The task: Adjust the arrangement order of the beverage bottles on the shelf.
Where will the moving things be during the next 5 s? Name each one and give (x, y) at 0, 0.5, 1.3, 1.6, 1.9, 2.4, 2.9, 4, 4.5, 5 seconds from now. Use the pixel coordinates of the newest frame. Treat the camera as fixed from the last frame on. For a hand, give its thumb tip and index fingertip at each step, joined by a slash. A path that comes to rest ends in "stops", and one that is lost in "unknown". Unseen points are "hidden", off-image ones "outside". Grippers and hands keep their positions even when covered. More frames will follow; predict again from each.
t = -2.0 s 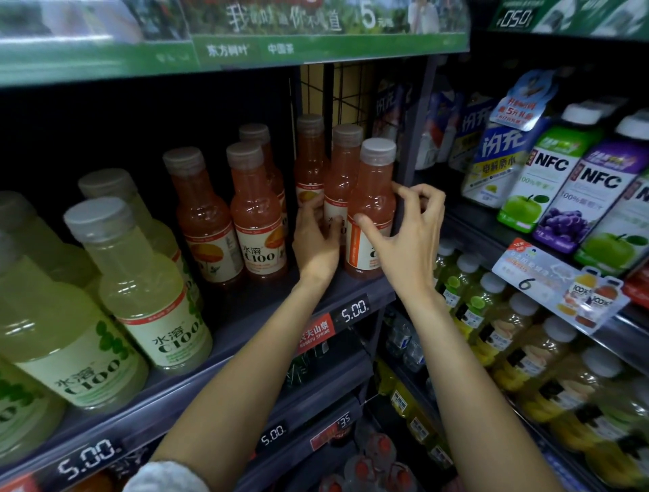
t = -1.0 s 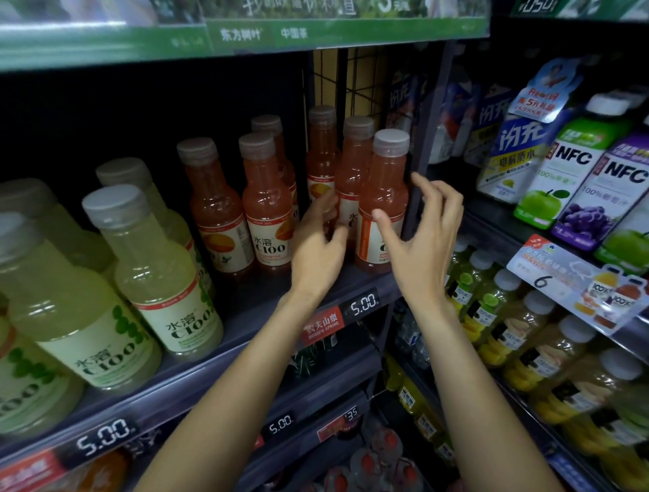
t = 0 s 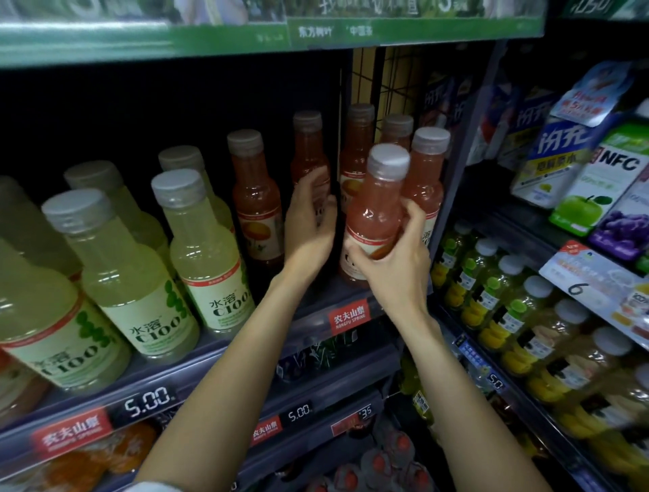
red C100 juice bottle: (373, 215) (416, 266) (410, 257) (411, 254) (413, 249) (390, 222) (370, 216) (362, 210) stops
red C100 juice bottle: (356, 157) (356, 150) (336, 157) (335, 159) (335, 180) (333, 190) (332, 193) (332, 184) stops
red C100 juice bottle: (309, 162) (309, 162) (309, 162) (290, 166) (281, 163) stops
red C100 juice bottle: (257, 201) (257, 201) (257, 201) (257, 201) (257, 201) (257, 201) (257, 201) (257, 201) (256, 189) (389, 268)
left hand: (327, 200)/(322, 170) (361, 174)/(363, 156) (354, 183)/(339, 155) (352, 177)/(337, 148) (357, 200)/(321, 143) (347, 210)/(313, 171) (341, 202)/(315, 183) (303, 208)/(300, 190) (266, 257)/(267, 216) (294, 200)/(267, 168)
right hand: (347, 241)/(397, 199) (379, 278)/(423, 251) (373, 272)/(416, 241) (373, 270)/(418, 236) (374, 267)/(425, 235) (358, 245)/(406, 205) (348, 234)/(390, 187) (364, 203)/(373, 174) (247, 210)/(267, 174) (363, 286)/(425, 236)

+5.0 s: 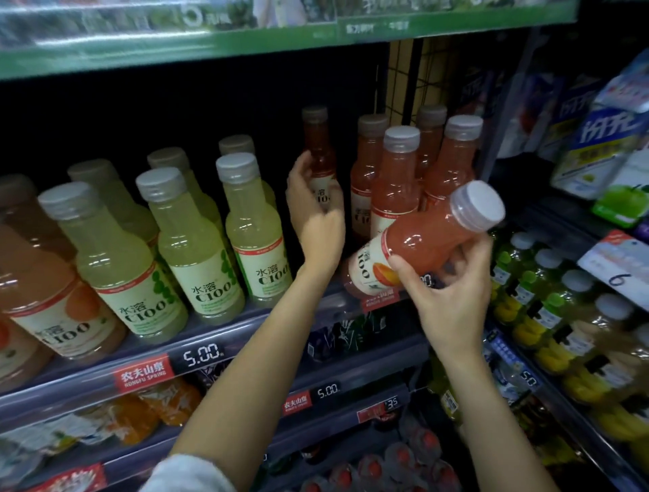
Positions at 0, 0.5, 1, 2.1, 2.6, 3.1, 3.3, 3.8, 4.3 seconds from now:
red C100 juice bottle: (319, 157) (316, 156) (323, 184) (308, 176) stops
red C100 juice bottle: (418, 241) (436, 241) (426, 238) (332, 208) stops
left hand: (331, 185)/(308, 156) (333, 180)/(298, 153) (348, 216)/(298, 183) (321, 229)/(316, 202) (312, 211)/(290, 189) (305, 184)/(296, 169) (313, 188)/(294, 166) (357, 248)/(312, 197) (319, 196)/(301, 176)
right hand: (393, 256)/(453, 213) (415, 254)/(462, 214) (405, 251)/(457, 210) (317, 221)/(339, 162) (328, 216)/(349, 173) (333, 211)/(353, 163) (331, 210)/(356, 165) (418, 239)/(416, 217) (385, 187)/(427, 141)

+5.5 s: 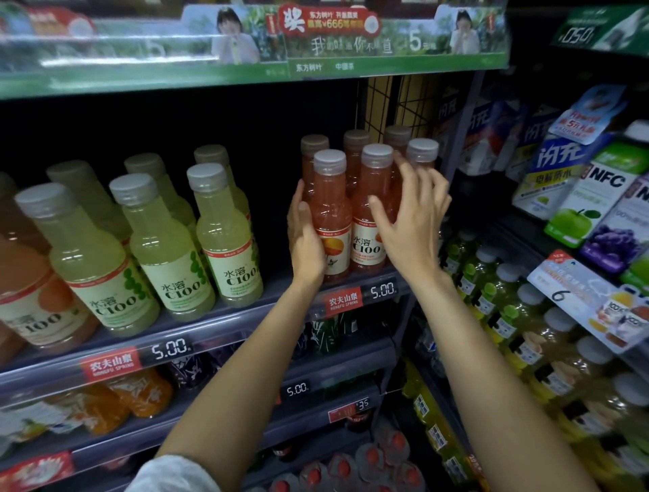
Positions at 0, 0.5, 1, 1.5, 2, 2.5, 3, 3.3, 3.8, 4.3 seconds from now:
red C100 juice bottle: (331, 215) (348, 218) stops
bunch of green C100 bottles: (164, 249) (164, 249) (164, 249) (162, 249) (166, 249) (188, 244) stops
left hand: (305, 195)/(299, 177) (156, 279)/(163, 255) (104, 241)/(46, 207) (87, 233)/(102, 210) (110, 231)/(121, 212) (145, 229)/(121, 206) (149, 223)/(120, 193) (133, 221)/(133, 208) (140, 222)/(138, 204) outside
right hand: (374, 193)/(401, 161) (275, 259)/(268, 250) (168, 246)/(190, 211) (156, 237)/(192, 214) (128, 226)/(183, 221) (147, 224)/(195, 216) (151, 223)/(204, 215) (154, 223)/(206, 207) (169, 225)/(210, 205) (60, 265)/(71, 241)

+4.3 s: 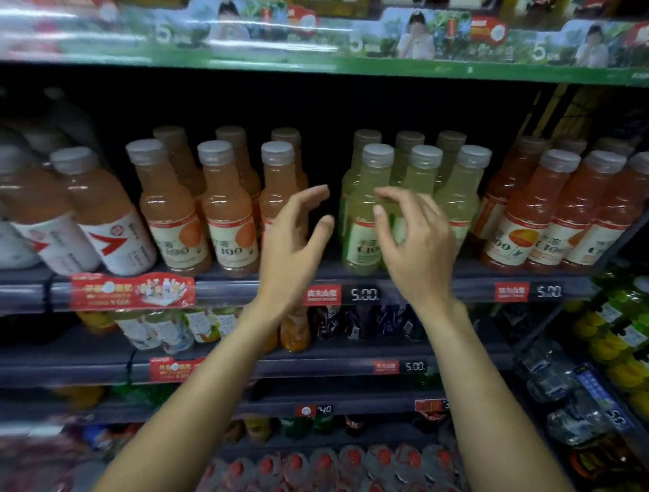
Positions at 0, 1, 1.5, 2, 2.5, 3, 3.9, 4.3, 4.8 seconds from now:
bunch of orange C100 bottles: (227, 210) (230, 210) (241, 210) (254, 209) (249, 208) (255, 206) stops
white-label vitamin water bottle: (104, 213) (104, 213) (104, 213) (104, 213) (104, 213) (104, 213) (113, 213) stops
white-label vitamin water bottle: (43, 213) (43, 213) (43, 213) (43, 213) (43, 213) (43, 213) (77, 215) (90, 216) (80, 215)
left hand: (325, 215)/(325, 187) (193, 180)/(189, 163) (202, 185)/(193, 167) (221, 184)/(199, 161) (219, 180)/(196, 159) (15, 217)/(17, 199) outside/(73, 181) (13, 184)/(80, 185) outside/(62, 177)
right hand: (381, 203)/(381, 188) (235, 199)/(259, 173) (238, 202)/(260, 171) (252, 204)/(273, 173) (253, 210)/(271, 176) (143, 219)/(122, 200) (85, 237)/(120, 186) (91, 239)/(129, 187) (95, 240)/(129, 198)

